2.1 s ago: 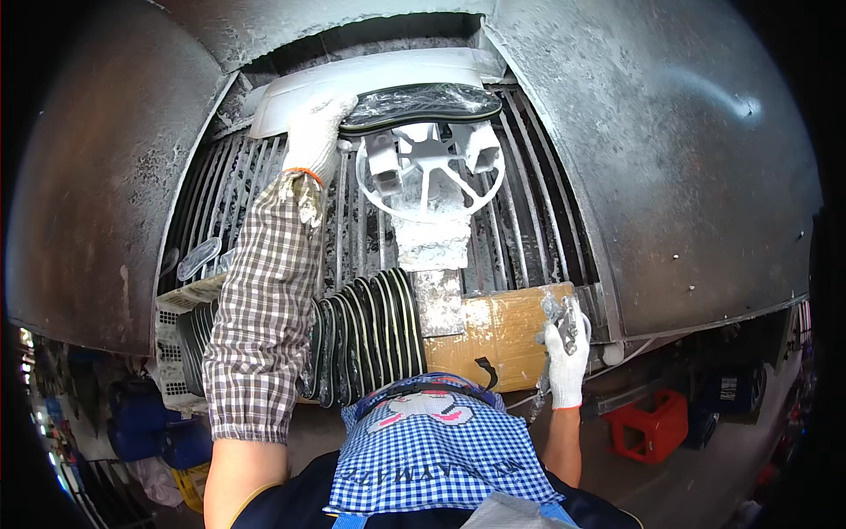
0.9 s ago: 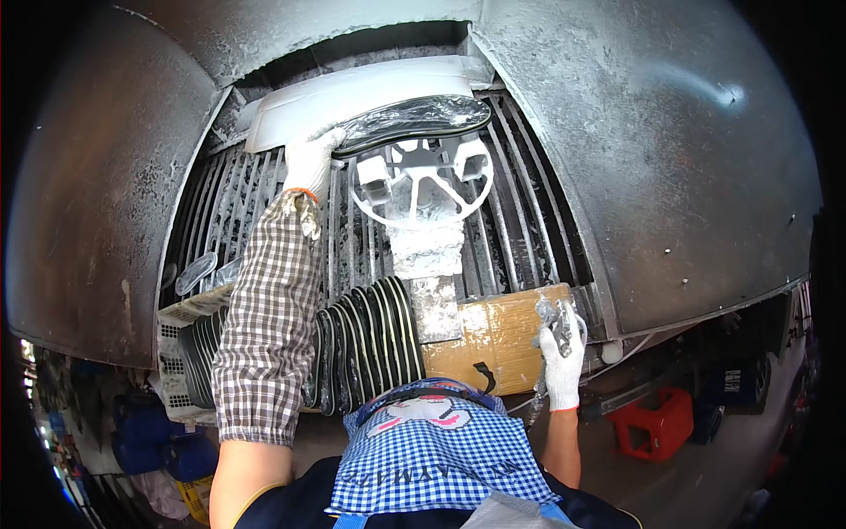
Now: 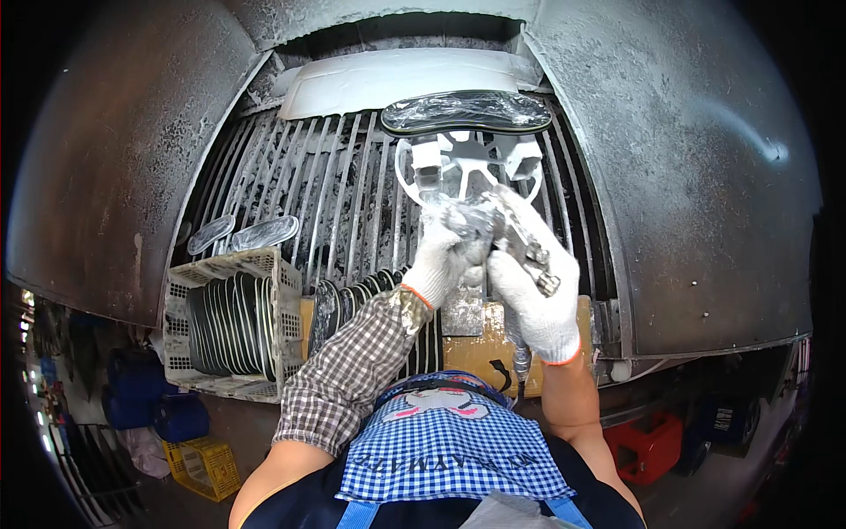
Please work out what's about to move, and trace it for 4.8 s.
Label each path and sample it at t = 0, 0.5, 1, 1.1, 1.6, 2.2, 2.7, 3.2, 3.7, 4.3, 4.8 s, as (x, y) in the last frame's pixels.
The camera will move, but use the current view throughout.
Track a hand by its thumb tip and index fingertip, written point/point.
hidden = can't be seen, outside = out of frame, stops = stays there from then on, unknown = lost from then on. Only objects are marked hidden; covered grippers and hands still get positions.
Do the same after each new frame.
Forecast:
plastic-wrapped shoe sole: (465, 111) (452, 112) (458, 115) (458, 115) (464, 113) (473, 114) (483, 110) (484, 110) (492, 110) (495, 115) (502, 120)
metal spray gun: (502, 231) (499, 193) (539, 186) (546, 185) (549, 184) (583, 192) (590, 185) (608, 193) (619, 190) (623, 219) (617, 221)
left hand: (460, 230)/(468, 212) (488, 240)/(496, 225) (483, 226)/(497, 216) (481, 227)/(495, 218) (480, 226)/(491, 215) (474, 227)/(487, 217) (467, 223)/(481, 215) (442, 219)/(460, 211) (421, 216)/(442, 209) (384, 200)/(399, 193) (455, 234)/(468, 221)
right hand: (492, 261)/(498, 194) (491, 216)/(502, 164) (527, 202)/(543, 165) (529, 201)/(545, 164) (540, 199)/(551, 162) (575, 203)/(583, 171) (585, 191)/(592, 162) (604, 202)/(612, 171) (620, 194)/(625, 168) (628, 228)/(631, 197) (621, 233)/(625, 199)

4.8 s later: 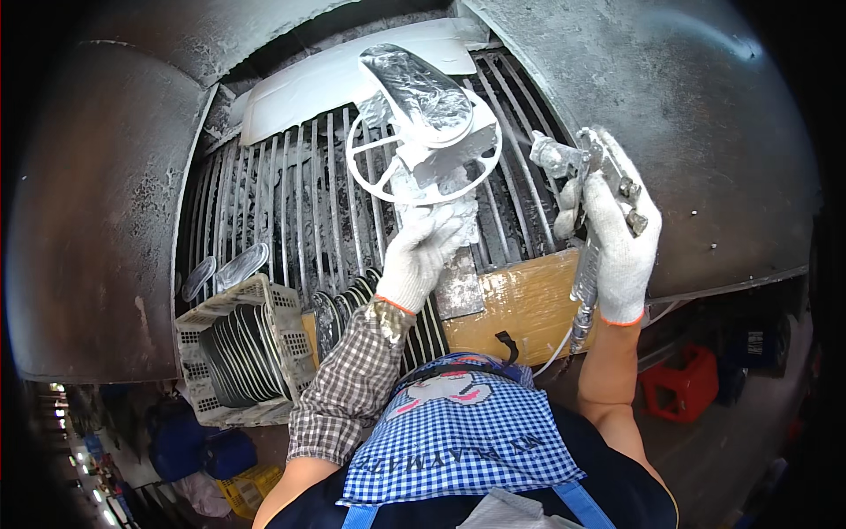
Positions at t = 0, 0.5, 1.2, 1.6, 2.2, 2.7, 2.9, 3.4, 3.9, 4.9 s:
metal spray gun: (584, 167) (553, 174) (552, 152) (590, 157) (532, 158) (580, 155) (601, 157) (582, 163) (598, 185) (588, 204)
left hand: (424, 218)/(437, 200) (385, 216)/(399, 191) (350, 199)/(362, 184) (341, 188)/(351, 180) (367, 203)/(396, 195) (391, 201)/(413, 192) (390, 203)/(410, 194) (381, 203)/(403, 193) (358, 202)/(383, 191) (365, 204)/(395, 194)
right hand: (591, 180)/(589, 140) (557, 187)/(552, 142) (557, 162)/(552, 128) (590, 167)/(590, 133) (524, 176)/(529, 135) (580, 165)/(582, 130) (598, 165)/(607, 134) (584, 174)/(587, 138) (601, 200)/(603, 161) (592, 223)/(593, 174)

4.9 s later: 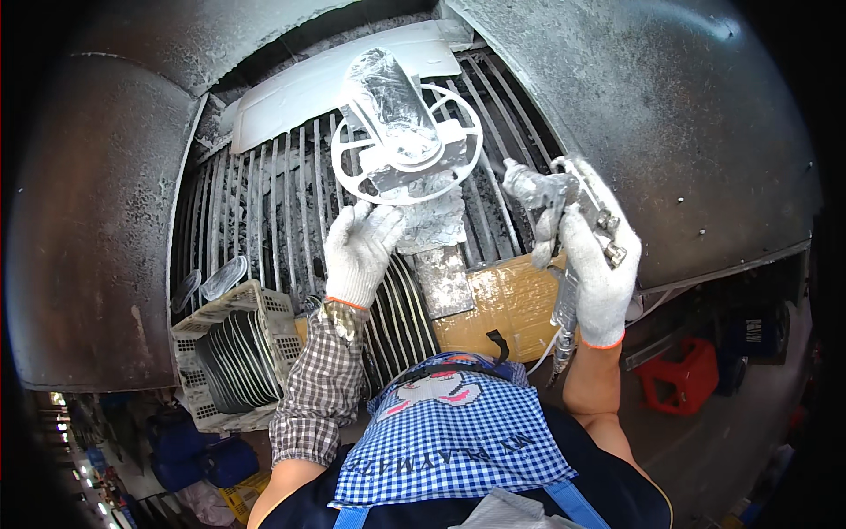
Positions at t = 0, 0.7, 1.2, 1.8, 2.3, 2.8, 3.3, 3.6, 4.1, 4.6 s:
plastic-wrapped shoe sole: (393, 106) (390, 112) (386, 106) (382, 98) (374, 97) (369, 98) (275, 136) (265, 224) (305, 226) (314, 224)
metal spray gun: (563, 196) (507, 165) (547, 138) (457, 158) (531, 233) (523, 268) (524, 278) (519, 274) (528, 268) (533, 278)
left hand: (344, 207)/(376, 196) (310, 192)/(336, 182) (328, 204)/(356, 196) (341, 202)/(367, 192) (410, 161)/(414, 141) (398, 88)/(404, 89) (312, 151)/(294, 126) (267, 221)/(262, 215) (304, 235)/(318, 232) (319, 295)/(321, 267)
right hand: (566, 215)/(568, 165) (507, 187)/(503, 144) (544, 145)/(552, 111) (450, 184)/(451, 133) (526, 247)/(537, 206) (508, 290)/(514, 268) (513, 299)/(514, 276) (508, 297)/(514, 257) (514, 295)/(528, 254) (518, 299)/(526, 267)

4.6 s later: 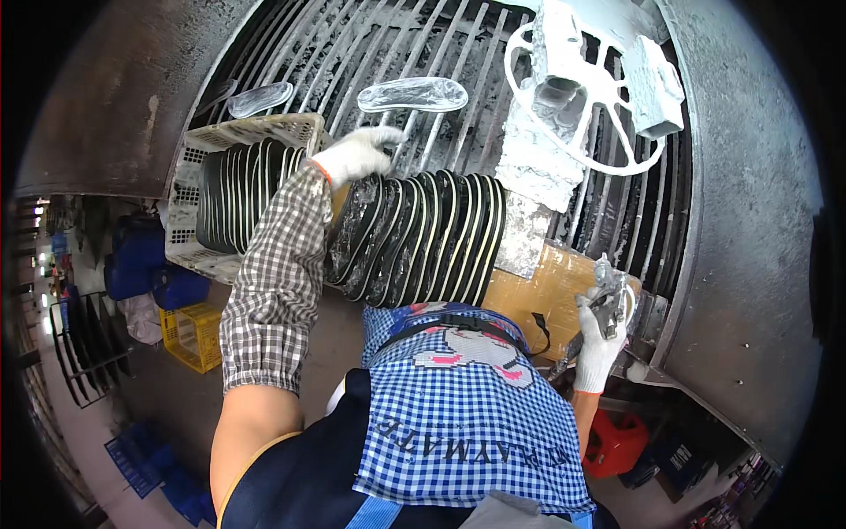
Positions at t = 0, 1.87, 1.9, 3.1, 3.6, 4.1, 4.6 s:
plastic-wrapped shoe sole: (346, 235) (613, 39) (612, 39) (622, 43) (624, 39) (625, 43) (611, 43)
metal spray gun: (607, 294) (608, 303) (608, 302) (604, 302) (602, 301) (605, 305) (652, 299)
left hand: (390, 170)/(406, 142) outside outside (594, 62)/(634, 61) (622, 81)/(654, 28) (630, 86)/(654, 38) (476, 59)/(460, 41)
right hand: (583, 302)/(606, 279) (587, 310)/(613, 284) (587, 310)/(614, 284) (583, 311)/(612, 283) (582, 312)/(609, 283) (584, 316)/(610, 287) (646, 305)/(666, 278)

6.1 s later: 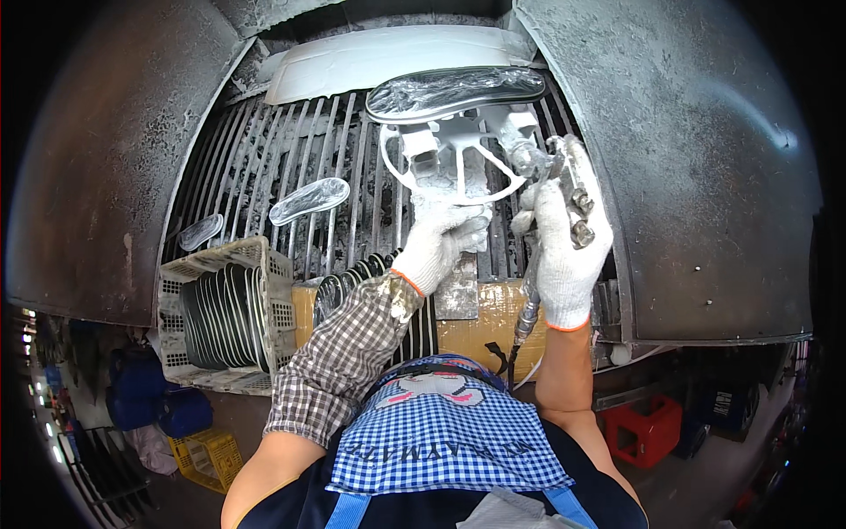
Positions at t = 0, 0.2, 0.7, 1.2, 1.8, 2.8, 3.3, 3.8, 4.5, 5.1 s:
metal spray gun: (555, 172) (543, 173) (586, 163) (581, 166) (628, 173) (628, 217) (596, 214) (567, 186) (589, 194) (568, 167)
left hand: (463, 211)/(472, 200) (462, 212)/(471, 198) (462, 208)/(475, 197) (455, 210)/(467, 199) (429, 207)/(443, 193) (425, 213)/(437, 200) (414, 211)/(427, 189) (385, 191)/(402, 179) (370, 176)/(383, 166) (404, 209)/(419, 196)
right hand: (541, 191)/(557, 150) (536, 194)/(545, 150) (580, 175)/(591, 141) (580, 181)/(585, 145) (624, 181)/(634, 153) (628, 231)/(633, 194) (603, 231)/(606, 186) (568, 206)/(569, 163) (586, 208)/(593, 168) (570, 180)/(573, 148)

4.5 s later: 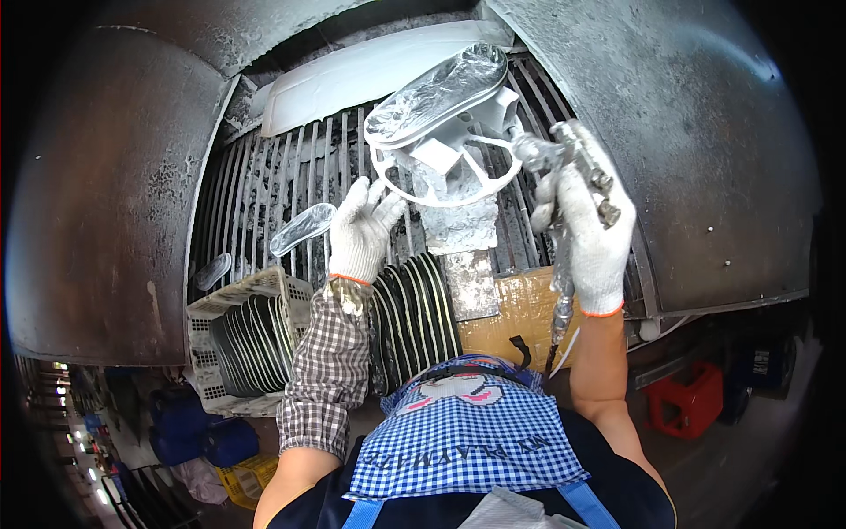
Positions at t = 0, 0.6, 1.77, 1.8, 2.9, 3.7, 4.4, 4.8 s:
metal spray gun: (566, 157) (538, 135) (577, 141) (582, 141) (639, 175) (607, 174) (525, 144) (591, 123)
left hand: (358, 189)/(371, 178) (397, 215)/(412, 200) (381, 207)/(400, 188) (380, 206)/(399, 188) (368, 195)/(376, 192) (387, 204)/(407, 187) (367, 211)/(384, 200) (389, 213)/(406, 199)
right hand: (563, 172)/(566, 129) (540, 147)/(541, 115) (575, 156)/(577, 121) (578, 156)/(580, 122) (640, 189)/(642, 148) (610, 191)/(607, 148) (527, 159)/(525, 119) (590, 130)/(597, 101)

